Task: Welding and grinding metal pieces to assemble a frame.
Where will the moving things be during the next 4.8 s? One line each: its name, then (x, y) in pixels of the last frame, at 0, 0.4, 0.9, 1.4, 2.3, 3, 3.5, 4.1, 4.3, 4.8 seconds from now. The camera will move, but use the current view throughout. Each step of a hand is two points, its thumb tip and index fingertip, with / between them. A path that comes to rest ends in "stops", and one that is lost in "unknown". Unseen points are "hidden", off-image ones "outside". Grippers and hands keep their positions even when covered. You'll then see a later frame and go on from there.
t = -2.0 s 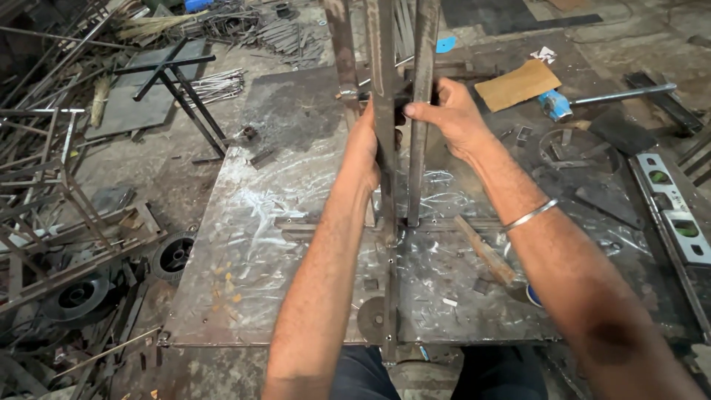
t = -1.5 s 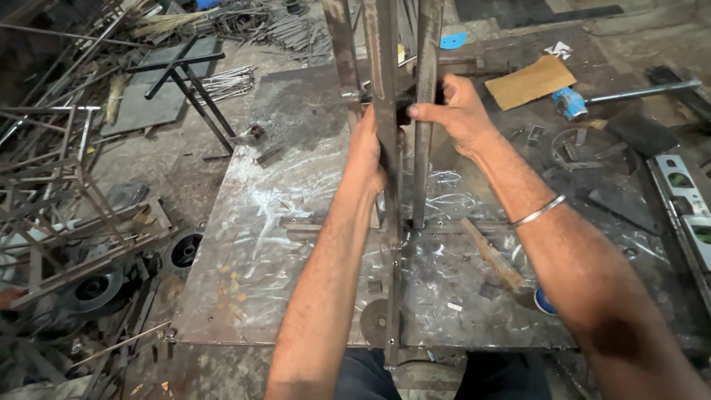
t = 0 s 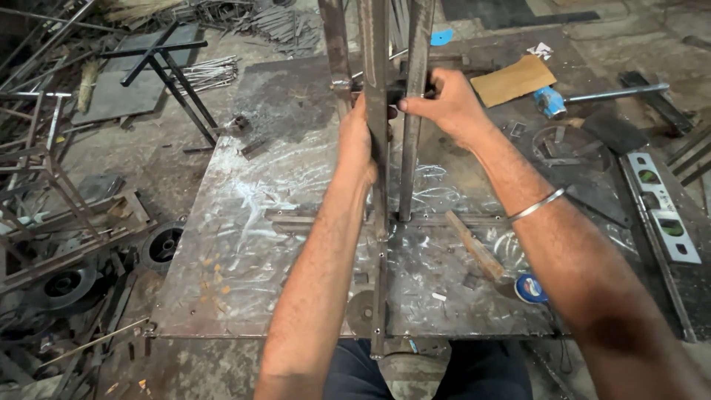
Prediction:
black MIG welding torch: hidden hidden hidden outside (587, 293) (471, 217) (463, 209) stops
right hand: (403, 103)/(404, 91) (409, 102)/(411, 86) (436, 106)/(441, 84) outside (603, 336)/(593, 315) (472, 248)/(474, 236) (463, 245)/(467, 237) (458, 243)/(466, 233) (458, 244)/(465, 235) (464, 247)/(469, 231)

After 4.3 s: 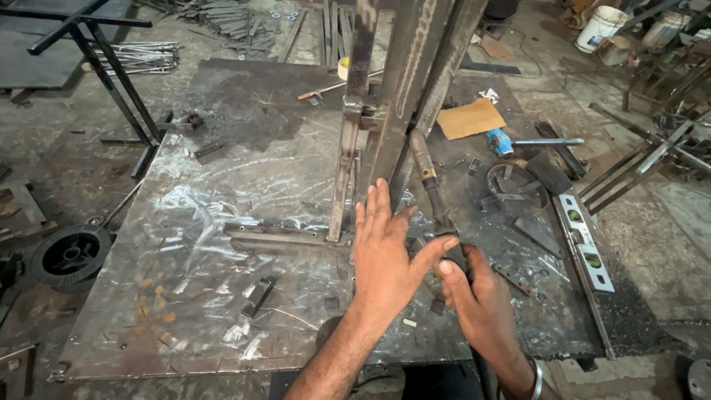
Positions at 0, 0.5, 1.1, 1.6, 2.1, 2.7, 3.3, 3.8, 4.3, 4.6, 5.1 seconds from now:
black MIG welding torch: (446, 227) (448, 229) (451, 228) (462, 232) (470, 240) (491, 254) (480, 285) (470, 289) (372, 340) (362, 339) (374, 342)
left hand: (450, 244)/(409, 207) (453, 249)/(410, 207) (458, 249)/(409, 207) (457, 249)/(409, 206) (429, 219)/(403, 195) (382, 169)/(377, 163) (383, 135)/(397, 135) (380, 138)/(396, 146) (415, 362)/(410, 351) (412, 367)/(414, 368) unknown
right hand: (444, 261)/(445, 253) (448, 264)/(447, 249) (455, 260)/(443, 254) (470, 263)/(452, 256) (471, 275)/(460, 271) (477, 290)/(469, 273) (464, 319)/(465, 298) (466, 331)/(462, 307) (483, 198)/(466, 177) (510, 87)/(454, 88) (497, 89)/(467, 98)

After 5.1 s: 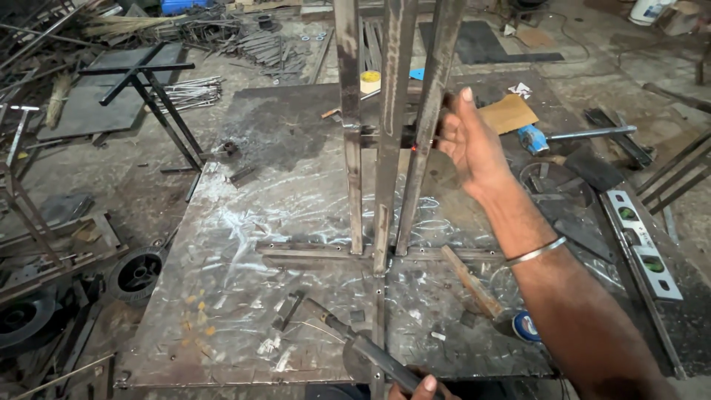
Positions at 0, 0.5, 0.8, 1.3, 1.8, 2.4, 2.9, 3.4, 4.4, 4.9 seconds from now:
black MIG welding torch: (374, 357) (382, 362) (399, 347) (415, 342) (413, 320) stops
flat metal file: (472, 282) (472, 282) (472, 282) (476, 296) (467, 286) (472, 149) (450, 128) (447, 129) (475, 216) (511, 276)
right hand: (467, 94)/(442, 106) (515, 139)/(490, 134) (528, 325)/(533, 312) (473, 314)/(488, 298) (466, 297)/(479, 292) (461, 160)/(459, 155) (446, 151)/(441, 137) (441, 152)/(437, 139) (475, 231)/(465, 222) (513, 288)/(502, 279)

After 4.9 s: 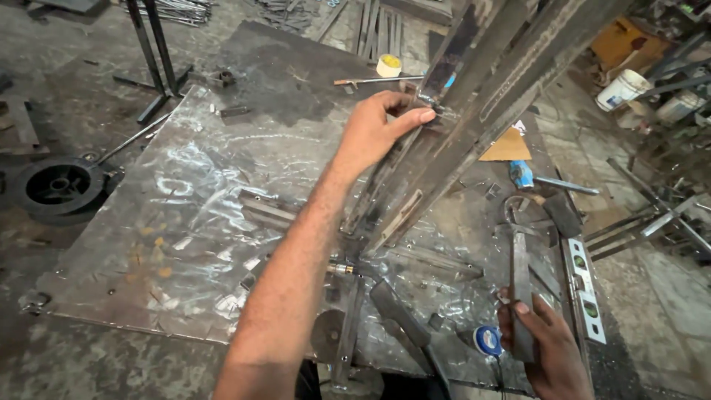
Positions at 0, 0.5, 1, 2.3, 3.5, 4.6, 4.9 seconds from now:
flat metal file: (521, 293) (510, 253) (474, 238) (406, 180) (396, 222) (413, 161) (416, 274)
left hand: (430, 118)/(419, 106) (442, 131)/(434, 113) (440, 137)/(432, 125) (445, 135)/(399, 128) (442, 140)/(399, 135) (433, 133)/(400, 127) (443, 138)/(404, 127)
right hand: (520, 305)/(506, 294) (508, 274)/(499, 266) (470, 264)/(471, 248) (402, 195)/(395, 192) (398, 225)/(383, 229) (416, 178)/(399, 185) (415, 286)/(398, 279)

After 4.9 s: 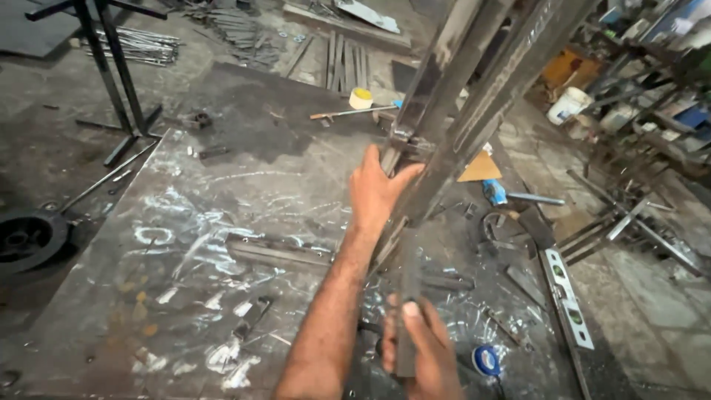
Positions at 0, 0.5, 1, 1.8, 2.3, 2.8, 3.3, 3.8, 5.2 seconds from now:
flat metal file: (408, 298) (477, 359) (462, 358) (437, 366) (441, 349) (472, 241) (507, 160) (492, 169) (490, 235)
left hand: (421, 166)/(384, 157) (404, 150)/(391, 166) (412, 157)/(407, 148) (418, 168)/(414, 148) (403, 160)/(397, 149) (418, 160)/(409, 147) (413, 157)/(407, 138) (412, 154)/(406, 136) (400, 157)/(401, 146)
right hand: (408, 310)/(390, 303) (468, 376)/(464, 371) (456, 373)/(451, 370) (429, 385)/(430, 378) (441, 368)/(453, 355) (484, 253)/(466, 256) (506, 181)/(515, 149) (502, 189)/(497, 165) (492, 271)/(498, 237)

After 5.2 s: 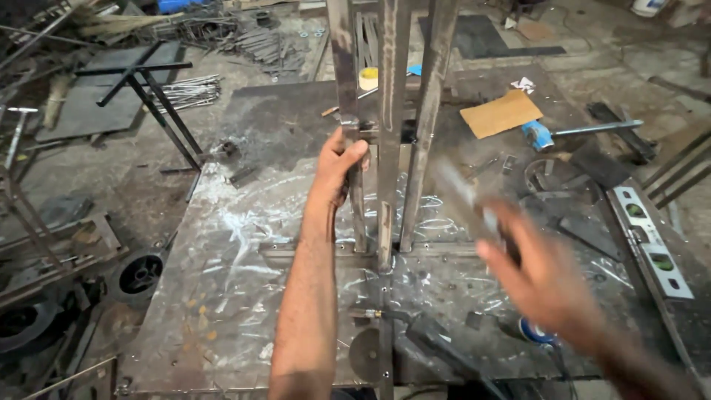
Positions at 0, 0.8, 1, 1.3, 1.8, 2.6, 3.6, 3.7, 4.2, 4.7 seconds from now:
flat metal file: (471, 206) (443, 115) (464, 134) (479, 179) (447, 148) (419, 126) (447, 142) (451, 147) (455, 261) (455, 261)
right hand: (478, 246)/(484, 206) (453, 146)/(449, 104) (473, 170)/(483, 126) (486, 180)/(478, 170) (442, 165)/(440, 146) (430, 147)/(431, 119) (439, 157)/(442, 131) (441, 176)/(450, 159) (445, 231)/(455, 209) (466, 94)/(424, 102)

